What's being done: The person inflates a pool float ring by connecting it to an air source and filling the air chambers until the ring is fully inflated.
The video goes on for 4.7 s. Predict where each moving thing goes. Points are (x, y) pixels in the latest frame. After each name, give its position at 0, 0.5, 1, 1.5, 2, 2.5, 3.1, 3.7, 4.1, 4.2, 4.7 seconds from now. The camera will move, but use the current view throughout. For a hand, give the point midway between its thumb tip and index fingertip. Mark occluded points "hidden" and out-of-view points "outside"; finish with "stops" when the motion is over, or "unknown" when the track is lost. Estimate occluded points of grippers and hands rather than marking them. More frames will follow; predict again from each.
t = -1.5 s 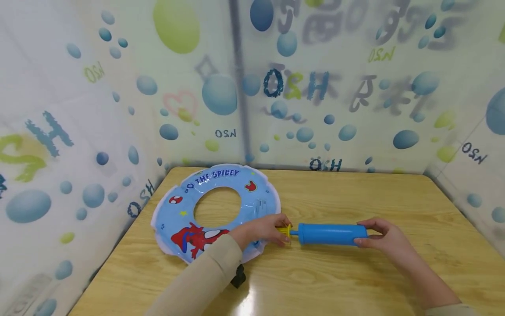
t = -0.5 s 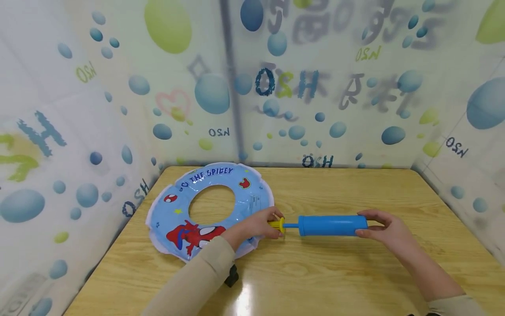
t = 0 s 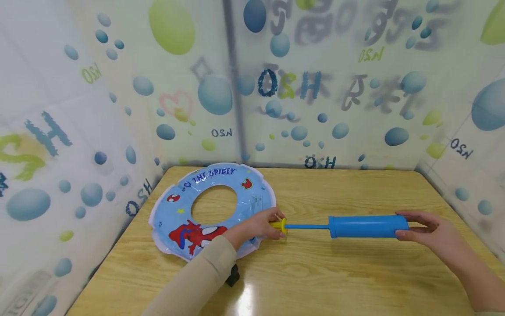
blue hand pump with yellow nozzle: (359, 227) (360, 231) (329, 230) (312, 229) (324, 230) (353, 232) (366, 235) (328, 233) (312, 232) (311, 233) (325, 233)
right hand: (391, 221) (391, 228) (356, 227) (335, 227) (350, 227) (383, 230) (398, 232) (355, 230) (336, 231) (335, 232) (352, 232)

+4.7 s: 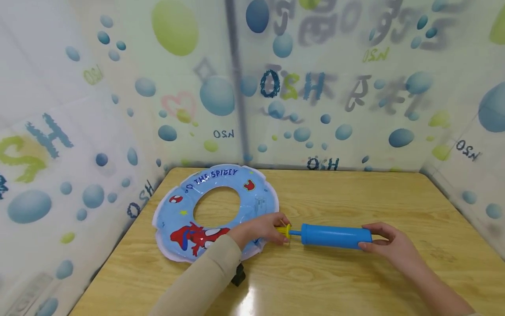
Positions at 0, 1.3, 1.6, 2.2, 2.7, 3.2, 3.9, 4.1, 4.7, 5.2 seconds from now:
blue hand pump with yellow nozzle: (329, 236) (368, 233) (348, 230) (326, 232) (345, 225) (374, 225) (343, 228) (334, 230) (329, 228) (366, 227)
right hand: (356, 235) (405, 228) (383, 228) (358, 228) (381, 219) (418, 219) (378, 225) (367, 228) (363, 224) (408, 220)

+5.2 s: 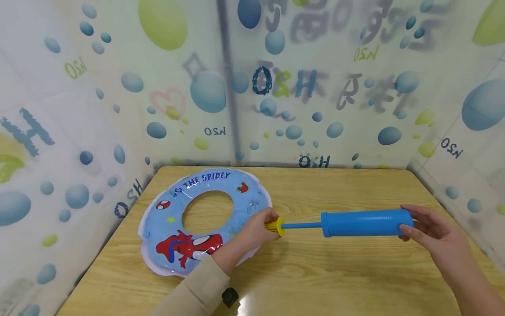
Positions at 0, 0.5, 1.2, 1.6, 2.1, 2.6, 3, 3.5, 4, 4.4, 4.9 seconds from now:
blue hand pump with yellow nozzle: (357, 224) (372, 229) (322, 230) (312, 224) (334, 217) (372, 223) (352, 221) (321, 223) (306, 224) (328, 220) (367, 220)
right hand: (398, 216) (411, 221) (353, 228) (342, 218) (369, 209) (416, 212) (391, 214) (352, 219) (336, 221) (362, 214) (408, 213)

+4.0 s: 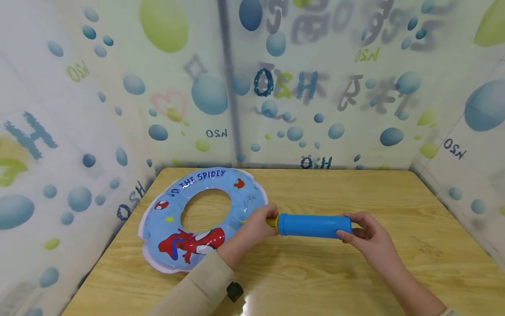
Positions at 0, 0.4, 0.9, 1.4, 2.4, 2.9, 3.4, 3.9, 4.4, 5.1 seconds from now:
blue hand pump with yellow nozzle: (309, 226) (331, 221) (370, 222) (338, 224) (322, 222) (357, 224) (371, 231) (339, 229) (313, 230) (343, 222)
right hand: (338, 222) (365, 216) (412, 214) (371, 220) (354, 217) (396, 219) (413, 226) (376, 229) (344, 231) (383, 219)

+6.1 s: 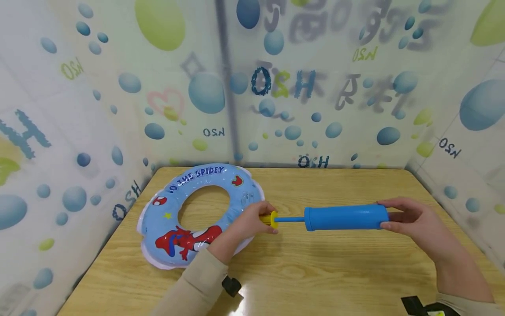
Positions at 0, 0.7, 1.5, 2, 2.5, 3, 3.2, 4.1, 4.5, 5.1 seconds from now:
blue hand pump with yellow nozzle: (338, 218) (310, 214) (345, 208) (360, 217) (333, 215) (314, 211) (316, 207) (371, 207) (366, 213) (326, 219)
left hand: (273, 221) (279, 220) (269, 214) (272, 216) (279, 216) (283, 218) (284, 215) (279, 215) (279, 217) (280, 221)
right hand: (375, 211) (341, 206) (383, 201) (401, 213) (368, 212) (345, 203) (350, 195) (419, 198) (411, 207) (360, 215)

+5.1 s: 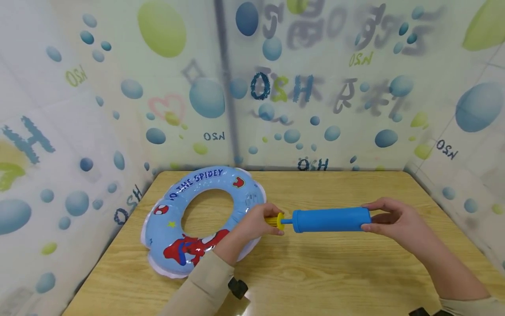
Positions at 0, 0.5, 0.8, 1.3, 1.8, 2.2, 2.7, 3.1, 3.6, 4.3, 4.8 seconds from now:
blue Spider-Man swim ring: (206, 219) (206, 219) (206, 219) (206, 219) (211, 217) (230, 212) (266, 202) (285, 200) (290, 200) (282, 203) (279, 204)
blue hand pump with yellow nozzle: (325, 220) (314, 221) (314, 222) (313, 222) (316, 223) (333, 227) (367, 236) (388, 239) (393, 239) (366, 237) (363, 236)
left hand: (279, 223) (281, 221) (274, 221) (243, 224) (237, 236) (249, 236) (274, 232) (285, 230) (283, 225) (263, 220) (287, 221)
right hand: (359, 215) (345, 219) (346, 219) (346, 219) (349, 223) (367, 228) (407, 242) (431, 245) (439, 245) (408, 239) (404, 238)

